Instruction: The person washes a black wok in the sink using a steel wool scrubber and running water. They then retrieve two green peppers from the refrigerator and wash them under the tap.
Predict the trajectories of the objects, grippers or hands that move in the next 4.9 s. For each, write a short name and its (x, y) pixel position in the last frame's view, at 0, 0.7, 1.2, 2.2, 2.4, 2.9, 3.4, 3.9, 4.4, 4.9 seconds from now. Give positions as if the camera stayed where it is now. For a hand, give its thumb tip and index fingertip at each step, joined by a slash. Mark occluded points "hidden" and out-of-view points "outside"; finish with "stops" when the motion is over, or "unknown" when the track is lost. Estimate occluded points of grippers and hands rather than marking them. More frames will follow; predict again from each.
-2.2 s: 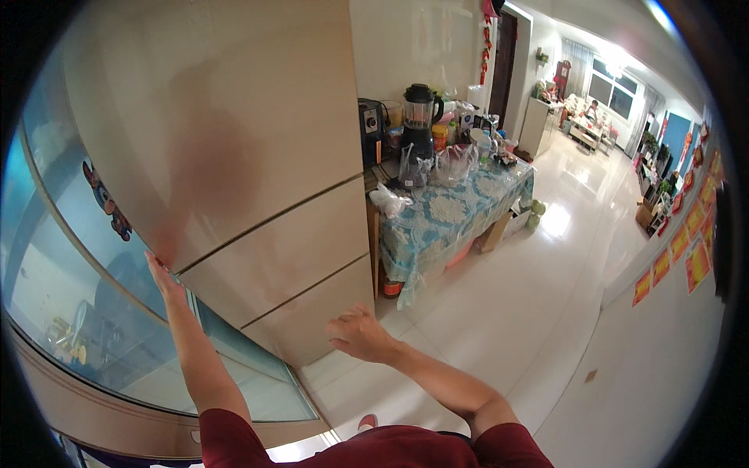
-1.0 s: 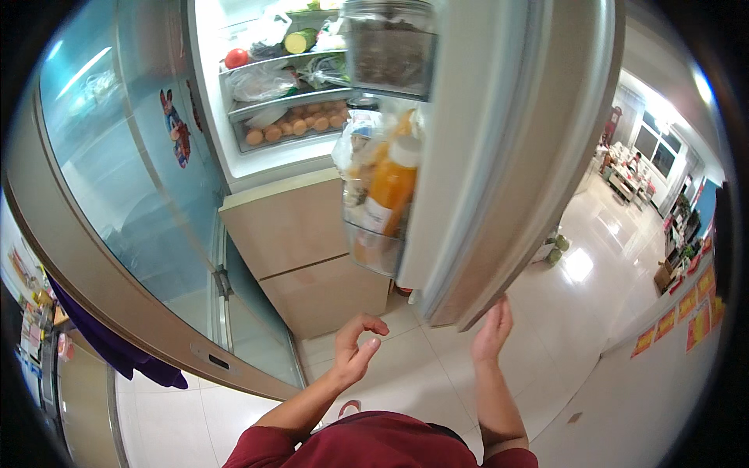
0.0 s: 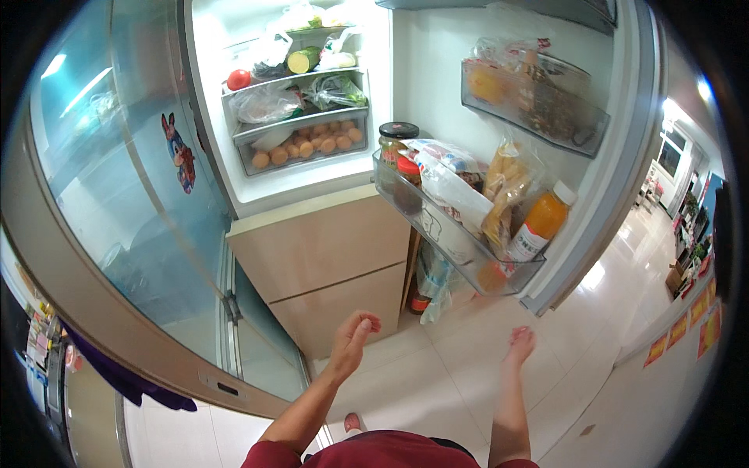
left hand: (368, 321)/(378, 322) (318, 203)/(324, 206) (291, 181)/(296, 184) (322, 101)/(318, 100) (320, 97)/(318, 98) (311, 104)/(309, 103) (314, 101)/(315, 97) (314, 104)/(311, 102) (295, 99)/(292, 104) (322, 98)/(325, 92)
right hand: (527, 328)/(521, 327) (349, 198)/(354, 195) (316, 106)/(335, 94) (325, 93)/(323, 98) (342, 86)/(332, 88) (318, 101)/(321, 99) (324, 99)/(326, 100) (331, 99)/(331, 97) (358, 100)/(360, 98) (364, 110)/(371, 101)

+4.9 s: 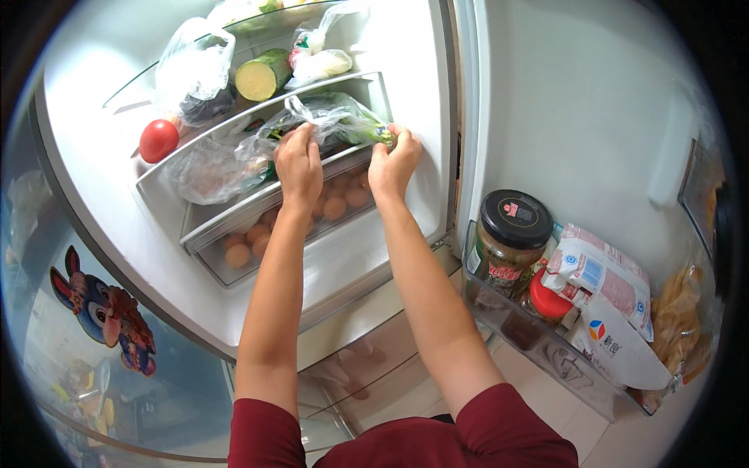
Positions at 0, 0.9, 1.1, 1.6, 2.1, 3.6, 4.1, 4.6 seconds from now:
smooth light green pepper: hidden hidden hidden (292, 132) (240, 196) (280, 334) (327, 406) outside
wrinkled dark green pepper: hidden hidden hidden (313, 132) (239, 141) (284, 286) (348, 373) (417, 467)
left hand: (311, 139)/(313, 127) (349, 139)/(352, 118) (343, 139)/(343, 122) (301, 124)/(299, 118) (231, 196)/(224, 181) (275, 336)/(267, 319) (353, 417)/(312, 378) (419, 464)/(426, 453)
right hand: (384, 146)/(392, 129) (372, 153)/(383, 135) (368, 155)/(378, 136) (376, 145)/(385, 129) (370, 145)/(389, 117) (290, 285)/(288, 226) (369, 398)/(356, 360) (486, 443)/(499, 411)

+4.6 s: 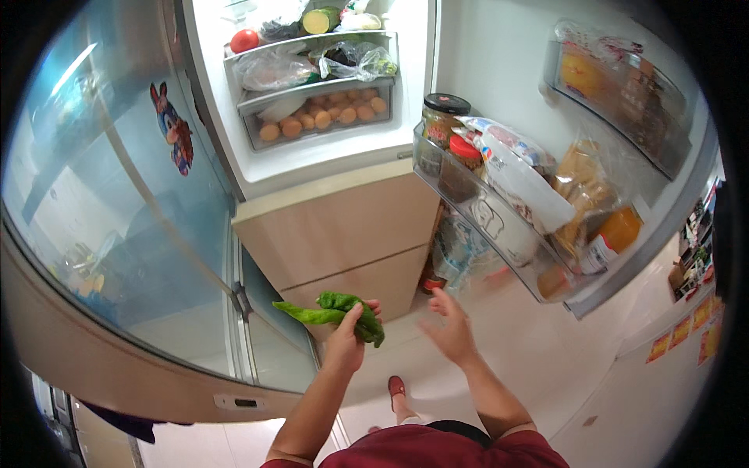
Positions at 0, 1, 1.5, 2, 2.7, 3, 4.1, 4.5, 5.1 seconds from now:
beige upper refrigerator door: (550, 123) (548, 121) (443, 127) hidden hidden hidden hidden hidden hidden
smooth light green pepper: (318, 316) (330, 426) outside outside (104, 436) (96, 423) (62, 368) (55, 371) (54, 367)
wrinkled dark green pepper: (356, 311) (371, 421) (274, 467) outside (113, 431) (102, 417) (62, 354) (55, 357) (55, 365)
left hand: (358, 305)/(367, 300) (373, 418)/(378, 412) outside/(284, 463) outside (111, 429)/(115, 427) (99, 414)/(104, 410) (62, 369)/(64, 364) (56, 372)/(56, 370) (56, 374)/(51, 366)
right hand: (423, 322)/(440, 290) (593, 308)/(584, 297) (444, 385)/(442, 364) outside/(163, 461) (114, 402)/(111, 395) (106, 411)/(105, 406) (63, 350)/(64, 356) (55, 353)/(56, 361) (55, 362)/(57, 367)

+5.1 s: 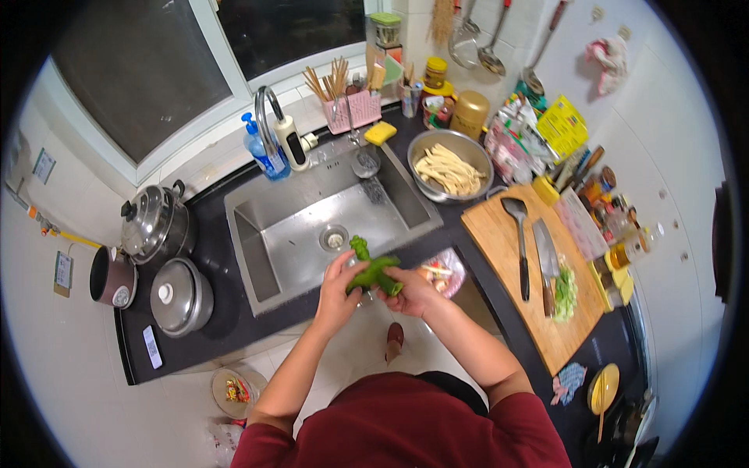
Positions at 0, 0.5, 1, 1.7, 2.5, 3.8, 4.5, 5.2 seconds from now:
smooth light green pepper: (370, 273) (294, 233) (295, 231) (299, 230) (326, 239) (302, 229) (297, 221) (293, 230)
wrinkled dark green pepper: (377, 269) (306, 229) (305, 225) (319, 254) (334, 229) (325, 225) stops
left hand: (356, 293)/(364, 265) (307, 228)/(314, 233) (291, 216)/(306, 221) (314, 228)/(321, 232) (316, 227)/(323, 235) (315, 237)/(316, 235) (313, 234)/(314, 232) (314, 242)/(316, 239)
right hand: (387, 266)/(377, 280) (340, 198)/(345, 195) (328, 158)/(326, 148) (318, 239)/(319, 241) (326, 236)/(328, 236) (318, 236)/(321, 231) (318, 232)/(319, 233) (318, 239)/(319, 238)

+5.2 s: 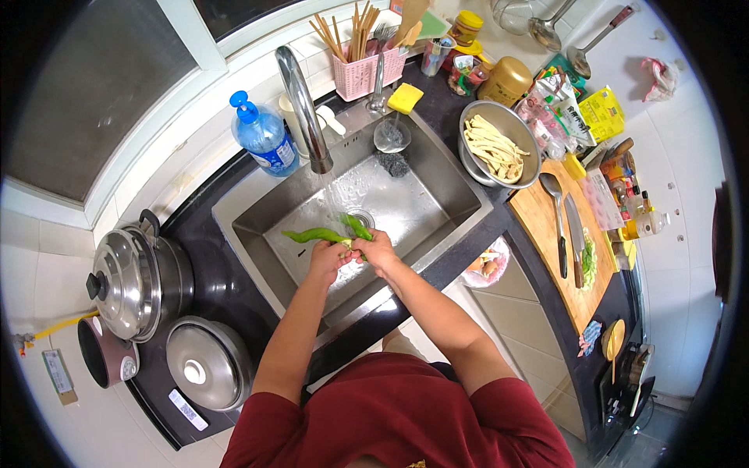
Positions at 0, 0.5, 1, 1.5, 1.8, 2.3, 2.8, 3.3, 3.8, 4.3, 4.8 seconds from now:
smooth light green pepper: (316, 235) (318, 220) (321, 225) (322, 217) (331, 230) (329, 214) (339, 232) (336, 225) (336, 225) (348, 228) (350, 232)
wrinkled dark green pepper: (358, 228) (360, 238) (355, 225) (358, 242) (357, 244) (357, 217) (358, 216) (356, 221) (356, 223) (371, 205) (368, 212)
left hand: (346, 246)/(347, 240) (340, 240)/(342, 234) (341, 240)/(341, 235) (339, 239)/(336, 232) (338, 239)/(336, 233) (342, 237)/(333, 232) (344, 239)/(338, 234) (343, 236)/(331, 232) (345, 239)/(335, 230) (342, 233)/(340, 225) (347, 230)/(345, 224)
right hand: (353, 242)/(352, 239) (353, 234)/(352, 237) (344, 234)/(347, 234) (347, 235)/(348, 238) (347, 237)/(347, 240) (346, 234)/(353, 227) (350, 230)/(352, 226) (345, 233)/(348, 229) (348, 236)/(350, 227) (363, 225)/(367, 220) (364, 231)/(366, 227)

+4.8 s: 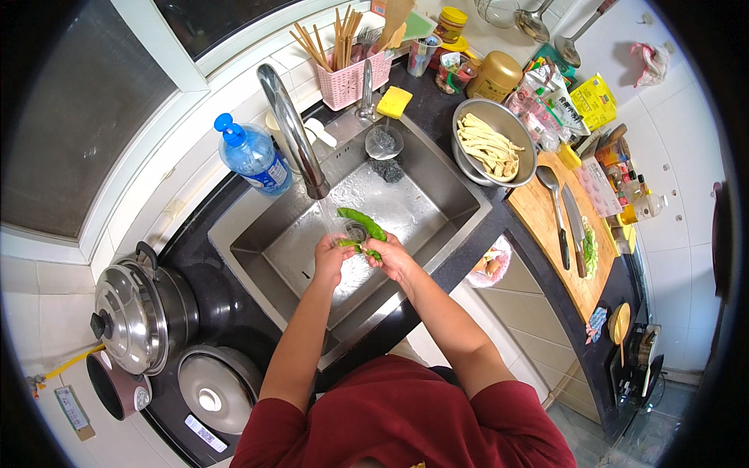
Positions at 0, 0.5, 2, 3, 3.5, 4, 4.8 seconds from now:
wrinkled dark green pepper: (366, 223) (379, 219) (370, 217) (352, 237) (350, 225) (351, 223) (334, 232)
left hand: (347, 243)/(345, 237) (349, 244)/(344, 239) (351, 242)/(346, 237) (343, 248)/(339, 243) (343, 245)/(342, 235) (322, 233)/(324, 234) (339, 241)/(337, 237)
right hand: (365, 243)/(366, 239) (376, 241)/(382, 237) (364, 237)/(370, 231) (353, 251)/(351, 238) (347, 246)/(348, 235) (346, 245)/(349, 233) (345, 239)/(347, 229)

